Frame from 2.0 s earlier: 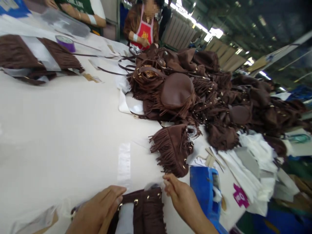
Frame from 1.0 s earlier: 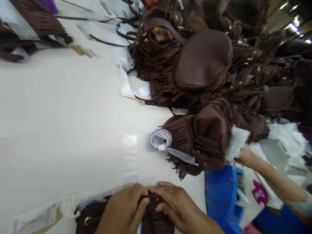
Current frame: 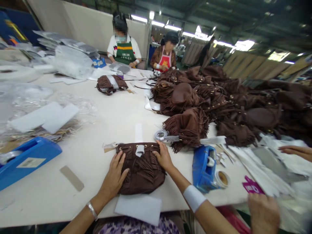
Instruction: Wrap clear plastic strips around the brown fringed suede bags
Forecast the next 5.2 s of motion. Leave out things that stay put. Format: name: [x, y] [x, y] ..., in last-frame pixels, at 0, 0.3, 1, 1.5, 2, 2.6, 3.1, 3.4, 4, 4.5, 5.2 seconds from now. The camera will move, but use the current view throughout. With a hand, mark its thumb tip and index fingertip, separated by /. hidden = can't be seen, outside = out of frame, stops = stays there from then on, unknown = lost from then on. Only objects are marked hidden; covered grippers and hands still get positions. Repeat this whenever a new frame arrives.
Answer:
brown fringed suede bag: [140, 169] [139, 161] [137, 160] [136, 155] [138, 156] [136, 156] stops
white foam sheet: [138, 208] [138, 208] [136, 203] [134, 189] [135, 185] [143, 182] [141, 184] [145, 184] [143, 182] [140, 183] [140, 183]
left hand: [127, 168]/[126, 154] [126, 161]/[125, 148] [123, 183]/[125, 169] [105, 172]/[119, 168] [128, 186]/[136, 168] [141, 181]/[145, 172] [139, 187]/[146, 177] [135, 184]/[146, 178] [136, 183]/[147, 177] [135, 182]/[147, 178] [134, 179]/[146, 178]
right hand: [156, 151]/[157, 141] [154, 147]/[155, 138] [150, 205]/[152, 200] [148, 184]/[151, 182] [149, 184]/[153, 177] [156, 183]/[157, 183] [155, 185]/[155, 183] [159, 184]/[158, 180] [159, 178]/[158, 176] [163, 175]/[161, 172] [163, 174]/[161, 174]

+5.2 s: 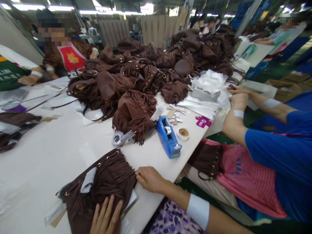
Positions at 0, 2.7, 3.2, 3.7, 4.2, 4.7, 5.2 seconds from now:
left hand: [114, 214]/[121, 205] [115, 213]/[119, 203] [107, 222]/[103, 212] outside/[74, 233] outside [96, 226]/[104, 209] [97, 221]/[102, 202]
right hand: [139, 178]/[138, 179] [99, 216]/[80, 210] [93, 201]/[73, 206] [91, 204]/[74, 207] [92, 204]/[74, 208] [95, 203]/[75, 204] [111, 194]/[95, 194]

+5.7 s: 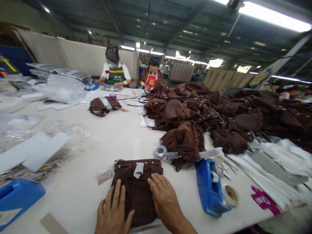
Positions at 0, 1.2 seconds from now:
left hand: [128, 206]/[127, 187] [119, 190]/[116, 177]
right hand: [156, 190]/[150, 178] [151, 187]/[149, 171]

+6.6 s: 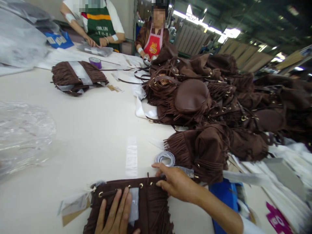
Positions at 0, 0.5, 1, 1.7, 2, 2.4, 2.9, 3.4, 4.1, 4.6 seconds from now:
clear plastic strip: [132, 158] [132, 158] [132, 158] [132, 160] [131, 162] [132, 156] [128, 177] outside outside hidden
left hand: [137, 221]/[132, 197] [134, 227]/[133, 203] [136, 231]/[133, 206] [134, 228]/[133, 206] [134, 229]/[132, 205] [136, 216]/[132, 191] [137, 218]/[132, 189] [136, 224]/[131, 194] [137, 224]/[132, 194] [137, 230]/[129, 195]
right hand: [159, 184]/[150, 169] [166, 190]/[164, 190] [147, 210]/[142, 192] [132, 156]/[132, 145] [133, 154]/[133, 151] [134, 145]/[136, 143] [128, 229]/[130, 215] outside outside unknown

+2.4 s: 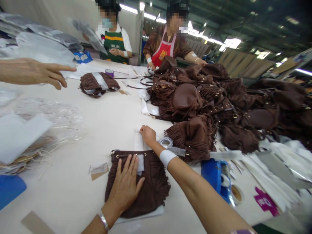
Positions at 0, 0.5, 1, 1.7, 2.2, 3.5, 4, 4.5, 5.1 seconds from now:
clear plastic strip: [139, 140] [138, 142] outside outside hidden outside outside outside outside
right hand: [141, 131]/[142, 131] [138, 169]/[139, 167] outside outside unknown

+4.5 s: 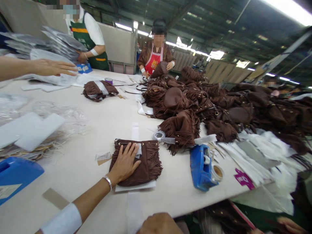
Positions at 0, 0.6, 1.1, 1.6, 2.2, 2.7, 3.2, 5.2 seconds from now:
clear plastic strip: [135, 211] [140, 210] [140, 215] [145, 195] [139, 168] [138, 168] [139, 155] [137, 139]
right hand: [162, 226]/[158, 228] outside outside [158, 183]/[156, 186] [141, 153]/[142, 151] [141, 150]/[142, 151] [136, 131]/[134, 125] [135, 125]/[134, 124]

